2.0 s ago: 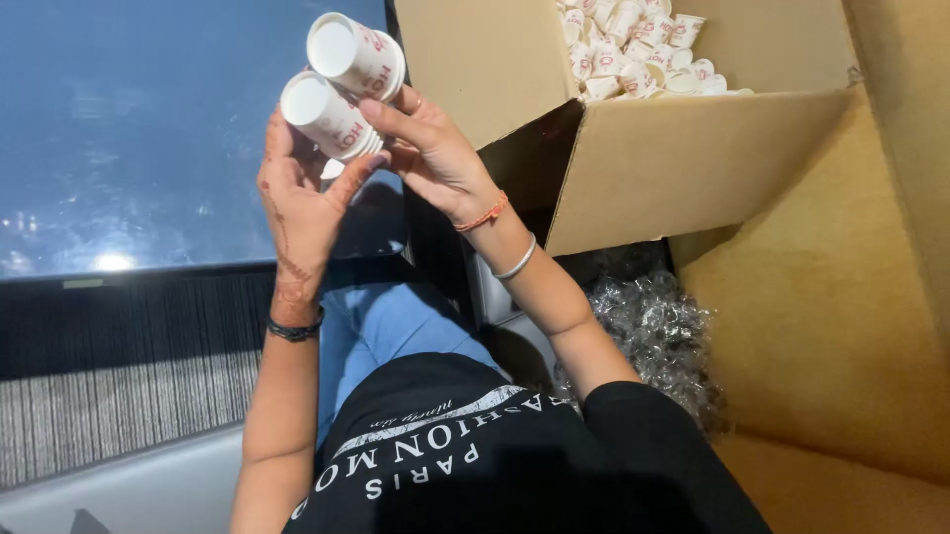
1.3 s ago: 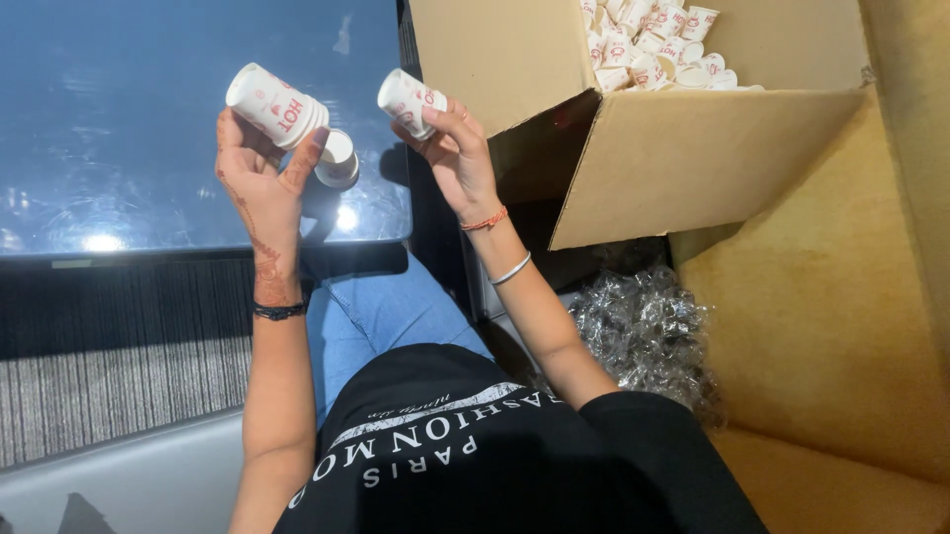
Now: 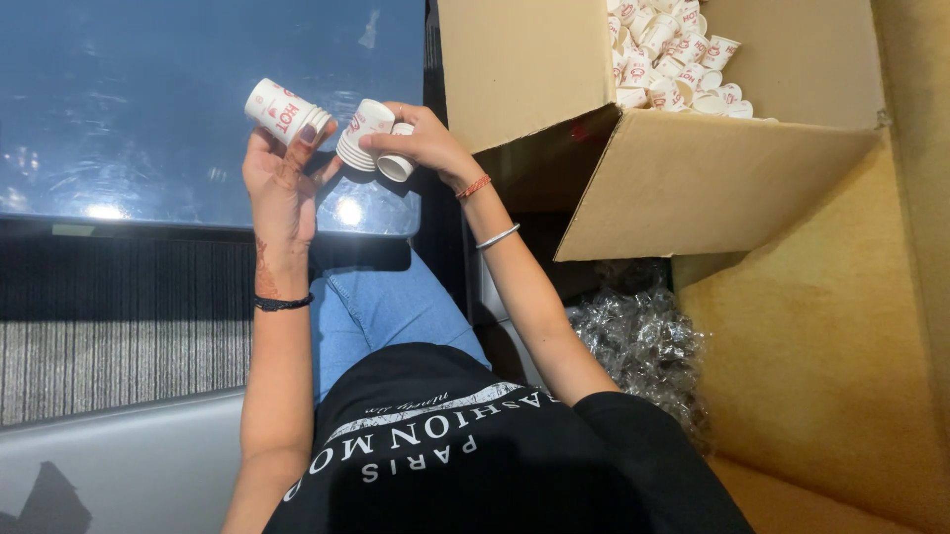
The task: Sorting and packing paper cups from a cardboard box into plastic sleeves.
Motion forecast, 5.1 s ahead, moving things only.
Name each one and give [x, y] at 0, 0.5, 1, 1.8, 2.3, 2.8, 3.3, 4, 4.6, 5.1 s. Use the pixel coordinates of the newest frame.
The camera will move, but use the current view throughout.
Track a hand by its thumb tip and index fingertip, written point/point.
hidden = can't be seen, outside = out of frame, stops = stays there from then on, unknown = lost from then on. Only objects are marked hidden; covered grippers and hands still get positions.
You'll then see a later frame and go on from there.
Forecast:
short stack of paper cups: [288, 114] [291, 126] [291, 131] [289, 134] [275, 118] [285, 112] [321, 113] [359, 119] [363, 146] hidden
white paper cup with red print: [396, 154] [400, 155] [402, 154] [394, 160] [414, 152] [414, 124] [427, 104] [430, 76] [376, 110] [368, 136]
left hand: [308, 133]/[291, 109] [312, 141]/[297, 124] [314, 145]/[297, 126] [320, 155]/[287, 123] [304, 151]/[274, 102] [313, 153]/[282, 91] [363, 152]/[312, 91] [384, 152]/[332, 99] [382, 170]/[349, 127] [376, 169]/[352, 120]
right hand: [366, 142]/[361, 120] [370, 140]/[367, 125] [371, 134]/[368, 122] [358, 164]/[357, 124] [385, 135]/[397, 88] [463, 105]/[405, 85] [469, 97]/[415, 74] [435, 105]/[453, 51] [367, 147]/[392, 96] [359, 168]/[379, 128]

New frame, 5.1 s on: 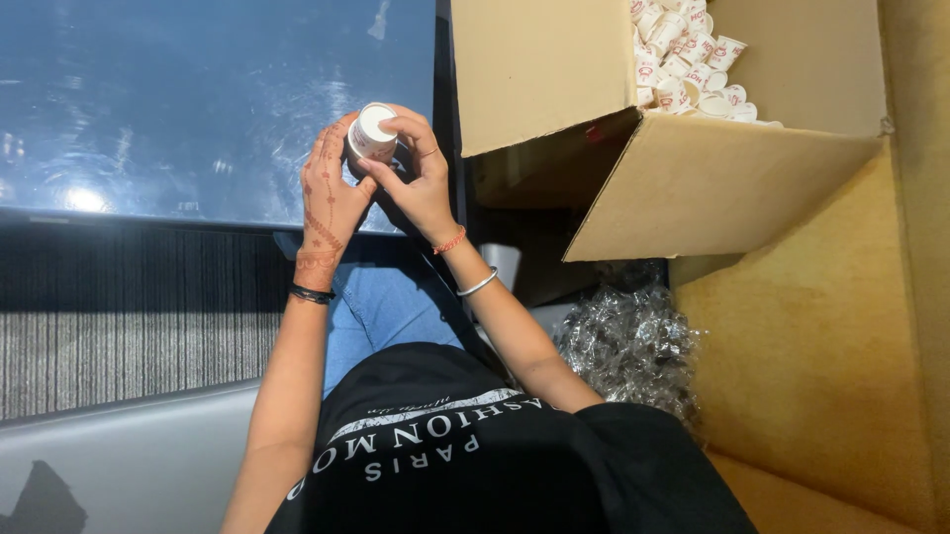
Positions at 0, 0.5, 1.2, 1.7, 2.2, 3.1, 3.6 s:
left hand: [380, 166]/[356, 117] [391, 161]/[360, 115] [395, 173]/[323, 102] [524, 205]/[513, 162] [705, 83]/[742, 38] [596, 119]/[584, 116] [576, 161]/[569, 158]
right hand: [363, 165]/[384, 125] [378, 158]/[395, 101] [488, 303]/[464, 254] [782, 203]/[765, 145] [637, 120]/[625, 65] [606, 175]/[590, 147] [590, 186]/[559, 156]

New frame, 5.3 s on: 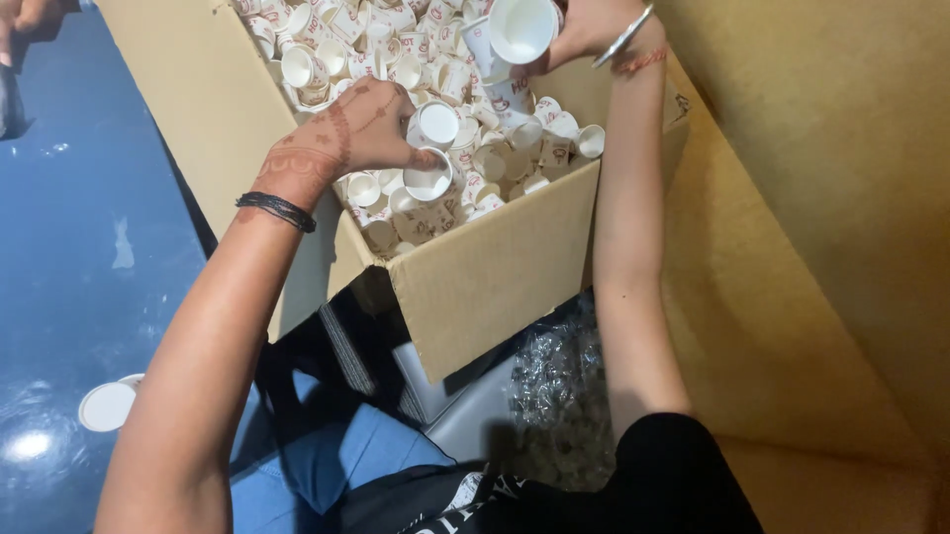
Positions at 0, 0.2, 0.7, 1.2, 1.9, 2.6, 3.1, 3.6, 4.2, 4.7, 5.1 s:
white paper cup with red print: [522, 28] [536, 34] [546, 66] [316, 186] outside outside [11, 495] [37, 478] [31, 482] [106, 411] [128, 341]
white paper cup with red print: [484, 47] [486, 41] [387, 119] [114, 334] outside outside outside outside stops
white paper cup with red print: [427, 174] [429, 168] [428, 182] outside outside outside outside outside outside stops
white paper cup with red print: [433, 126] [425, 121] [348, 175] hidden outside outside outside outside outside stops
left hand: [433, 169]/[394, 134] [438, 154]/[390, 124] [420, 133]/[361, 88] [5, 377]/outside [31, 492]/outside [78, 472]/outside [81, 481]/outside [81, 484]/outside [78, 473]/outside [72, 475]/outside outside
right hand: [521, 86]/[511, 35] [519, 82]/[517, 32] [517, 54]/[535, 39] [264, 258]/[274, 151] [37, 508]/outside [46, 506]/outside [41, 515]/outside [56, 499]/[6, 468] [46, 497]/outside [92, 418]/[36, 392] [146, 319]/[67, 316]

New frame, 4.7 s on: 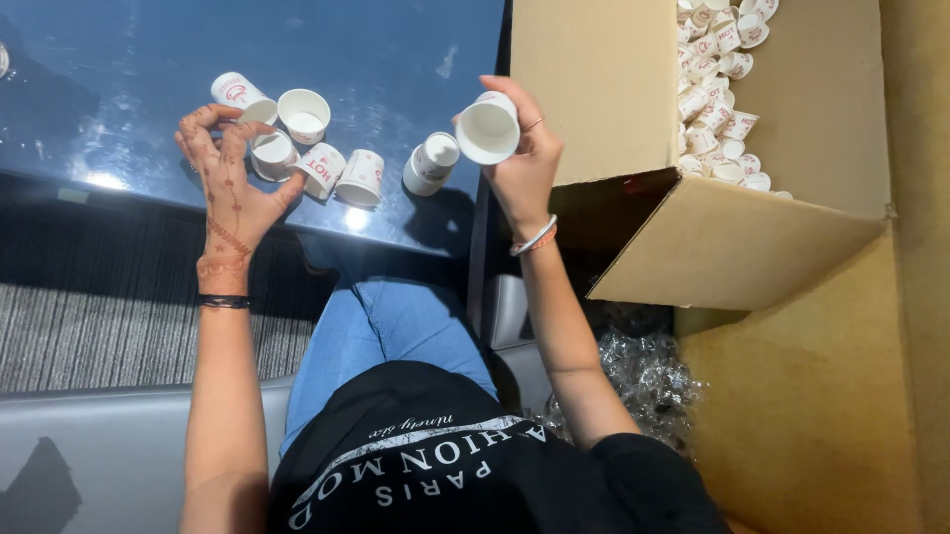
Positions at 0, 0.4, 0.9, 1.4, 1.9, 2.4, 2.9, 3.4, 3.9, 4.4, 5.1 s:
white paper cup with red print: [488, 128] [492, 104] [462, 94] [454, 129] [435, 144] hidden hidden hidden hidden hidden hidden
white paper cup with red print: [242, 98] [242, 98] [242, 98] [242, 98] [179, 118] [406, 142] [442, 132] [437, 143] hidden hidden hidden
white paper cup with red print: [303, 116] [303, 116] [303, 116] [303, 116] [303, 116] [303, 116] [285, 97] [360, 74] [491, 124] [461, 146] hidden
white paper cup with red print: [361, 177] [361, 177] [361, 177] [361, 177] [361, 177] [361, 177] [361, 177] [361, 177] [361, 177] [386, 181] [434, 180]
left hand: [303, 174]/[265, 139] [303, 186]/[284, 123] [469, 130]/[452, 69] [358, 139]/[328, 86] [183, 118]/[96, 97] [384, 155]/[360, 100] [312, 123]/[262, 71] [363, 107]/[348, 101] [396, 171]/[367, 120] [359, 193]/[365, 167] [378, 185]/[377, 163]
right hand: [459, 128]/[480, 81] [497, 102]/[505, 58] [492, 102]/[466, 57] [452, 148]/[456, 106] [441, 165]/[448, 121] [412, 151]/[431, 87] [429, 143]/[443, 122] [461, 149]/[480, 123] [483, 142]/[504, 111] [447, 161]/[463, 128] [444, 179]/[466, 115]

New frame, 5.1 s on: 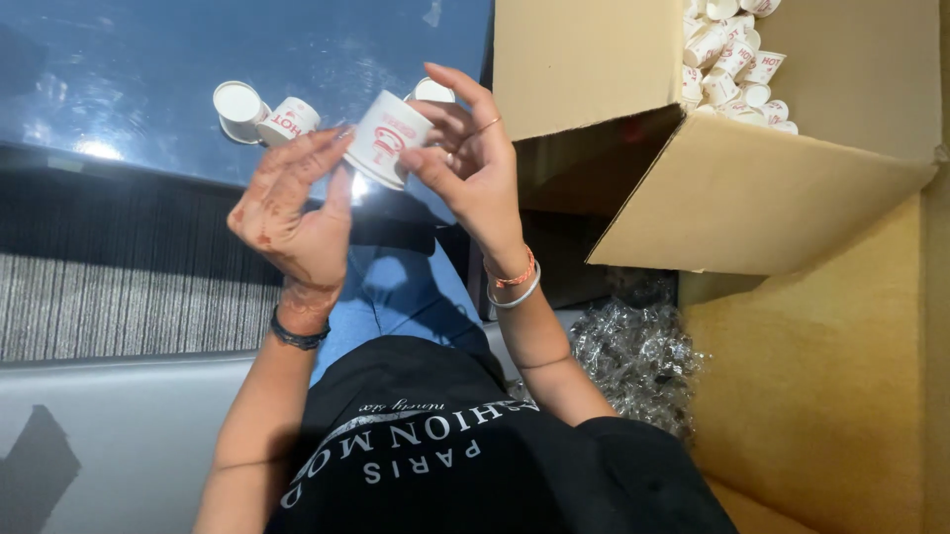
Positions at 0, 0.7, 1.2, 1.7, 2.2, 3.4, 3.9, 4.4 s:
white paper cup with red print: [387, 139] [432, 81] [417, 90] hidden hidden hidden hidden hidden
white paper cup with red print: [289, 123] [286, 122] [312, 107] [438, 74] [420, 86] hidden hidden hidden
white paper cup with red print: [240, 111] [240, 111] [240, 111] [240, 111] [228, 85] [424, 71] hidden hidden
left hand: [347, 155]/[341, 129] [333, 158]/[266, 118] [318, 148]/[276, 109] [315, 128]/[215, 69] [264, 107]/[187, 62] [523, 152]/[515, 100] [692, 176]/[731, 127] [646, 157]/[682, 134]
right hand: [415, 146]/[436, 76] [418, 102]/[446, 42] [398, 151]/[434, 94] [419, 93]/[451, 38] [393, 121]/[444, 42] [540, 225]/[574, 163] [763, 73]/[777, 35] [632, 98]/[622, 79]

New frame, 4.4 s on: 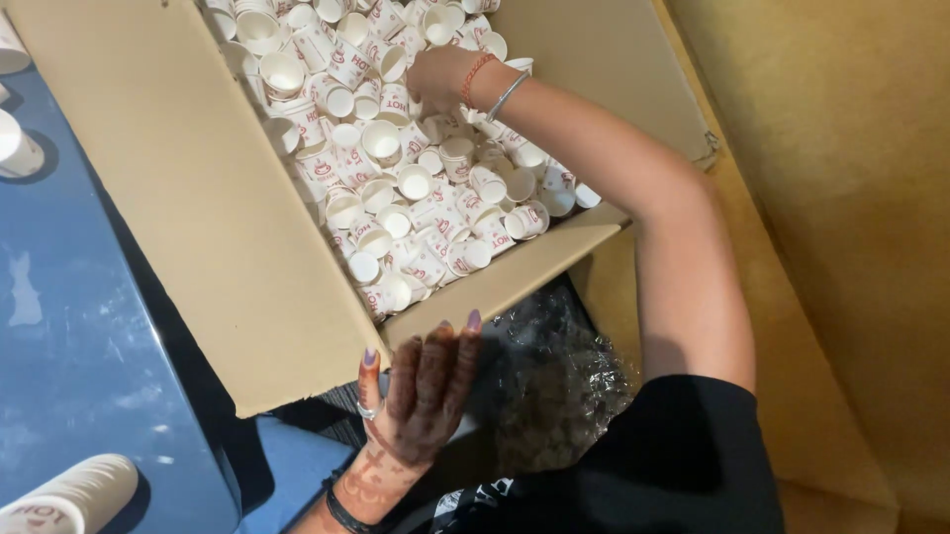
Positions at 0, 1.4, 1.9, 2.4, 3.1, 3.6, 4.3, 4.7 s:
white paper cup with red print: hidden hidden hidden [340, 153] outside outside outside outside
left hand: [449, 364]/[470, 328] [440, 362]/[466, 330] [440, 366]/[466, 329] [449, 401]/[462, 374] outside outside outside outside
right hand: [444, 121]/[421, 102] [402, 211]/[392, 193] [363, 202]/[357, 199] [386, 170]/[373, 156] outside outside/[229, 507] outside outside/[225, 533]

